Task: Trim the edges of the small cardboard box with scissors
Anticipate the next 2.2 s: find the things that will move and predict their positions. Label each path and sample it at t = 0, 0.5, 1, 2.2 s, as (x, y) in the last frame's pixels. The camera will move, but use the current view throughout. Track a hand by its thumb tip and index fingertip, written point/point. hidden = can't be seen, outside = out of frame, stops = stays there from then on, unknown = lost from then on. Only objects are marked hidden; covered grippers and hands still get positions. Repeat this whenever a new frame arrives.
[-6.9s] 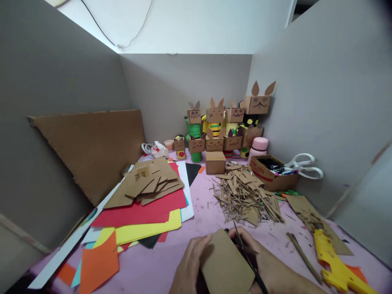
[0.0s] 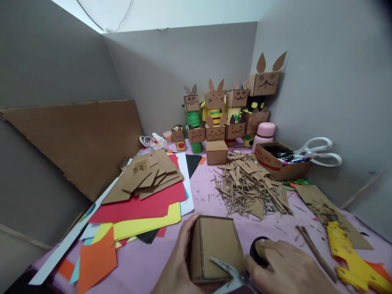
small brown cardboard box: (217, 252) (218, 252) (219, 254) (222, 259)
black-handled scissors: (243, 276) (246, 277) (246, 282) (254, 287)
left hand: (230, 285)/(200, 218) (231, 283)/(200, 218) (231, 292)/(201, 220) outside/(204, 225)
right hand: (261, 260)/(248, 264) (260, 254)/(255, 263) (263, 263)/(259, 271) (261, 265)/(263, 279)

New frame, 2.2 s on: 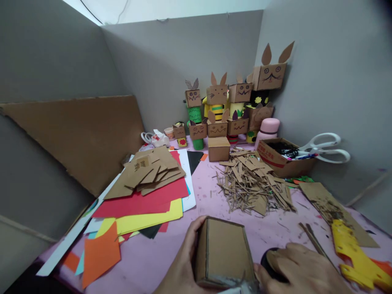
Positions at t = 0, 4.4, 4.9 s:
small brown cardboard box: (224, 255) (235, 265) (237, 266)
left hand: outside/(206, 221) outside/(223, 229) outside/(225, 232)

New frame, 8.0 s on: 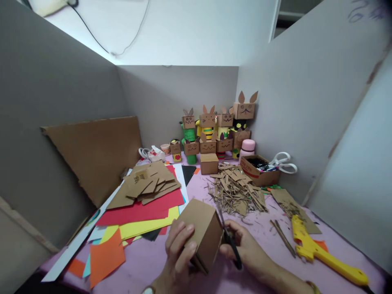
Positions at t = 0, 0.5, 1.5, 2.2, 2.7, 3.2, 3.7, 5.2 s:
small brown cardboard box: (200, 234) (202, 238) (207, 229) (212, 232) (213, 243) (213, 245) (204, 237) (198, 239)
black-handled scissors: (228, 238) (231, 237) (241, 241) (239, 243) (241, 250) (238, 250) (235, 248) (233, 232)
right hand: (219, 245)/(219, 230) (223, 239)/(221, 229) (228, 256)/(220, 213) (222, 256)/(228, 210) (227, 265)/(234, 225) (226, 271)/(228, 218) (225, 269)/(222, 216) (223, 236)/(220, 227)

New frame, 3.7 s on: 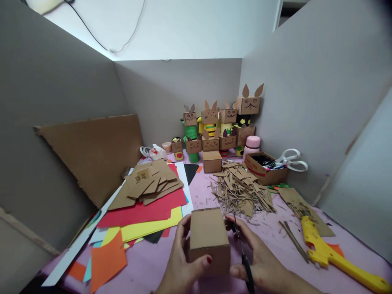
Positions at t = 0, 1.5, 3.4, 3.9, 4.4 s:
small brown cardboard box: (209, 241) (202, 243) (204, 230) (199, 226) (199, 226)
black-handled scissors: (243, 253) (240, 236) (264, 241) (256, 278) outside
left hand: (210, 259)/(196, 217) (183, 226)/(199, 222) (205, 247)/(215, 241) (200, 242)/(209, 236) (200, 243)/(209, 232)
right hand: (232, 277)/(227, 217) (230, 241)/(226, 229) (255, 241)/(249, 230) unknown

